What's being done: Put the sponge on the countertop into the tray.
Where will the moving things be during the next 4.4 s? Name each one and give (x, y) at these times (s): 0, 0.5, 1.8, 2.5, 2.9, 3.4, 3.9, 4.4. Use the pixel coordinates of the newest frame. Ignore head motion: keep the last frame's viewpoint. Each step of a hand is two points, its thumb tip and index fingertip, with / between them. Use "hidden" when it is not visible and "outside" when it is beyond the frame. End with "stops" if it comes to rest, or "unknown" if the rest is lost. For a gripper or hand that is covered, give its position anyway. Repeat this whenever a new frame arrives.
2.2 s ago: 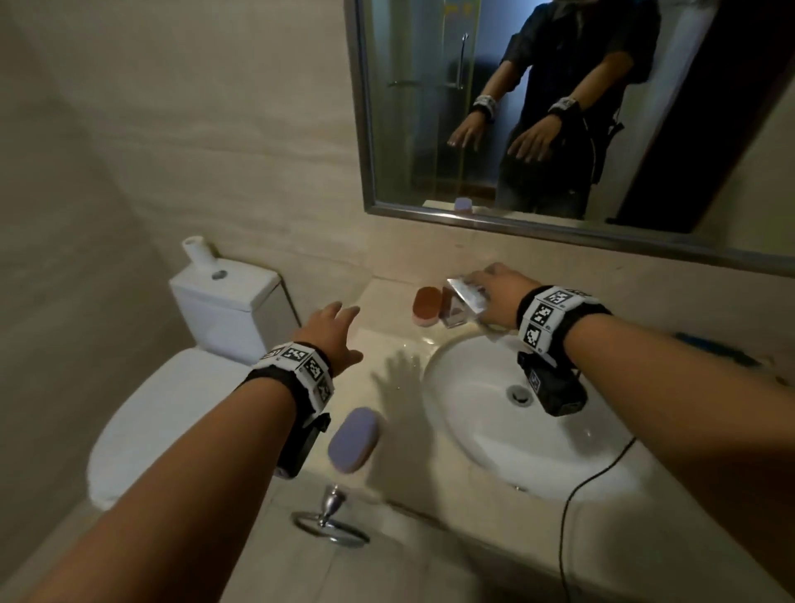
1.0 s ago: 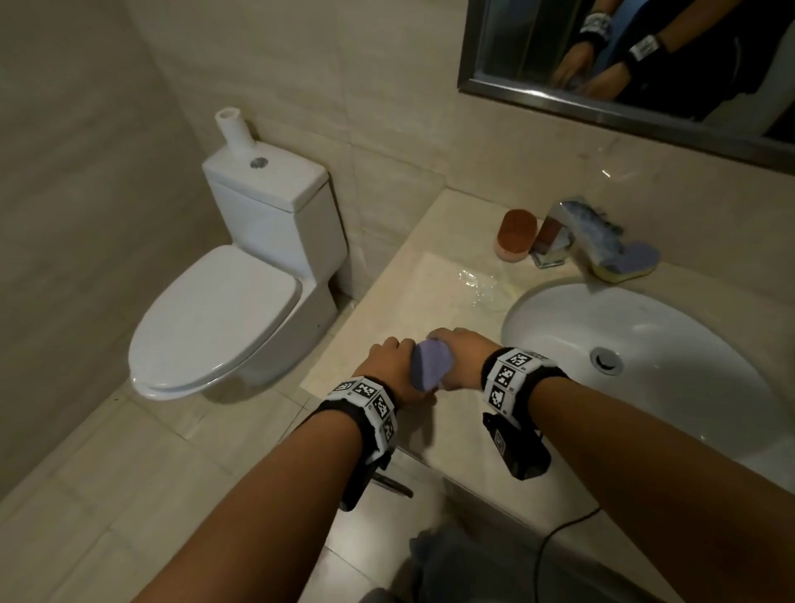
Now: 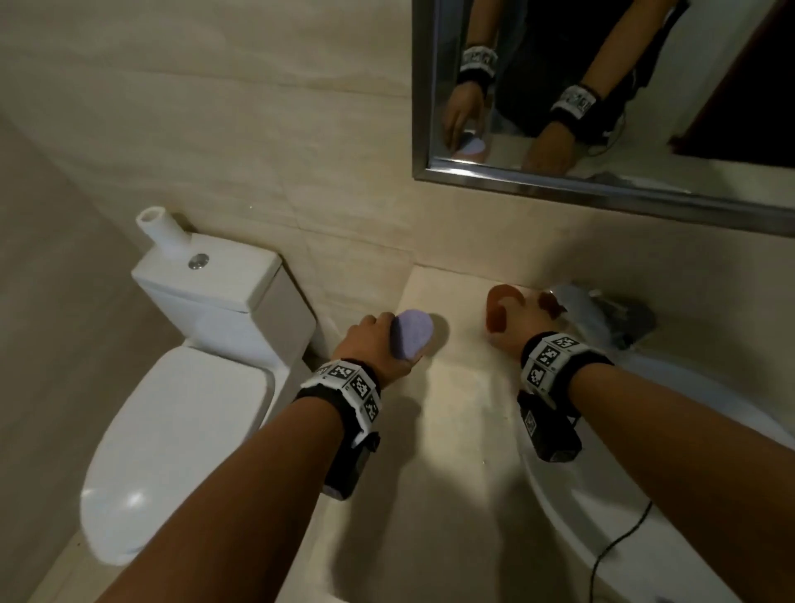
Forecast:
purple and pink oval sponge: (411, 333) (392, 319) outside outside outside outside outside outside
orange oval sponge: (502, 306) (499, 307) outside outside outside outside outside outside
left hand: (417, 356)/(392, 319) (390, 345)/(378, 309) outside outside outside outside outside outside
right hand: (493, 334)/(500, 314) (481, 325)/(508, 301) outside outside outside outside outside outside

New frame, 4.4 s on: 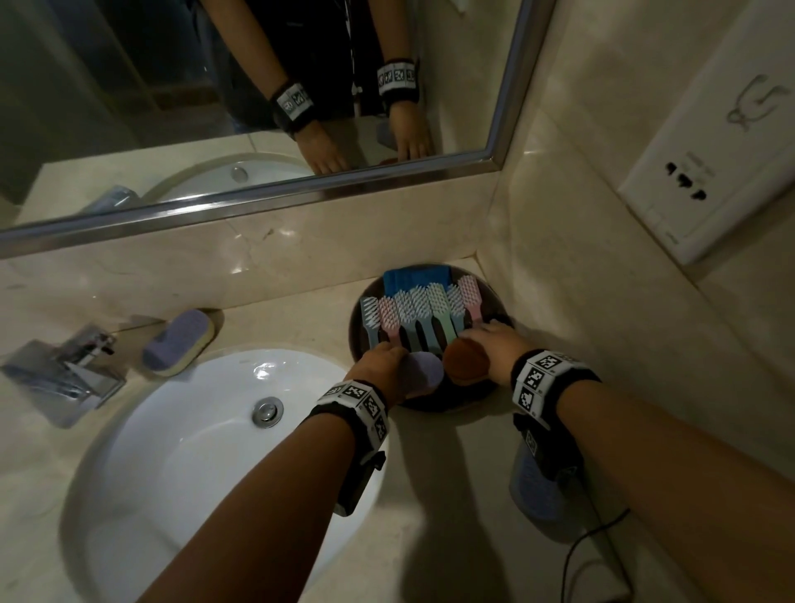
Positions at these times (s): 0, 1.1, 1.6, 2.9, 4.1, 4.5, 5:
purple and pink oval sponge: (420, 373) (402, 396) stops
purple oval sponge: (538, 486) (525, 497) (478, 551) (413, 371) hidden hidden (391, 370)
purple and yellow oval sponge: (178, 342) (178, 342) (178, 342) (178, 342) (183, 334) (197, 333) (235, 318)
left hand: (404, 391)/(404, 350) (504, 534)/(500, 461) (448, 571)/(457, 496) (396, 387)/(385, 344) (183, 369)/(157, 335) (180, 372)/(153, 333) (218, 349)/(192, 321)
right hand: (479, 365)/(459, 333) (539, 490)/(531, 443) (488, 576)/(487, 504) (433, 390)/(425, 335) (214, 346)/(199, 311) (200, 333)/(198, 300) (242, 330)/(236, 290)

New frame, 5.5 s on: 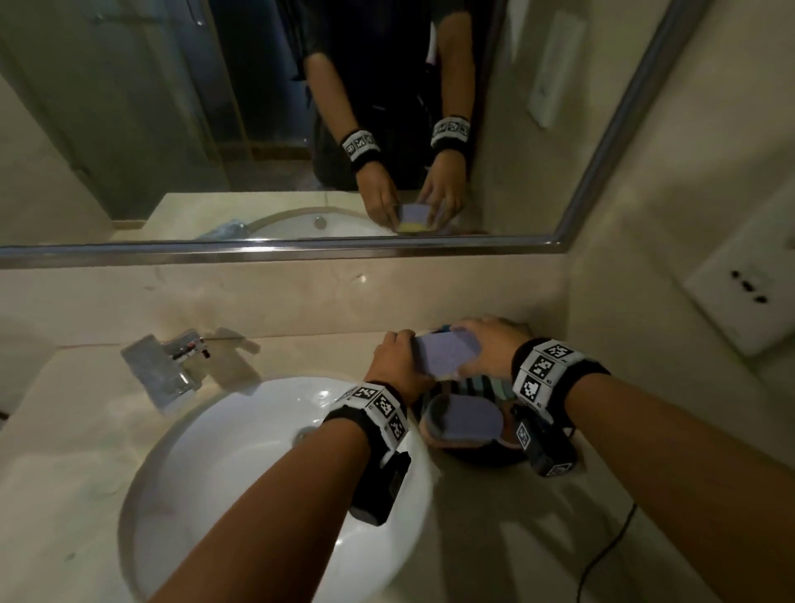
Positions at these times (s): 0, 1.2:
purple and yellow oval sponge: (446, 352) (530, 412)
left hand: (432, 378)/(414, 339) (510, 418)/(505, 394)
right hand: (455, 374)/(454, 327) (541, 426)/(543, 377)

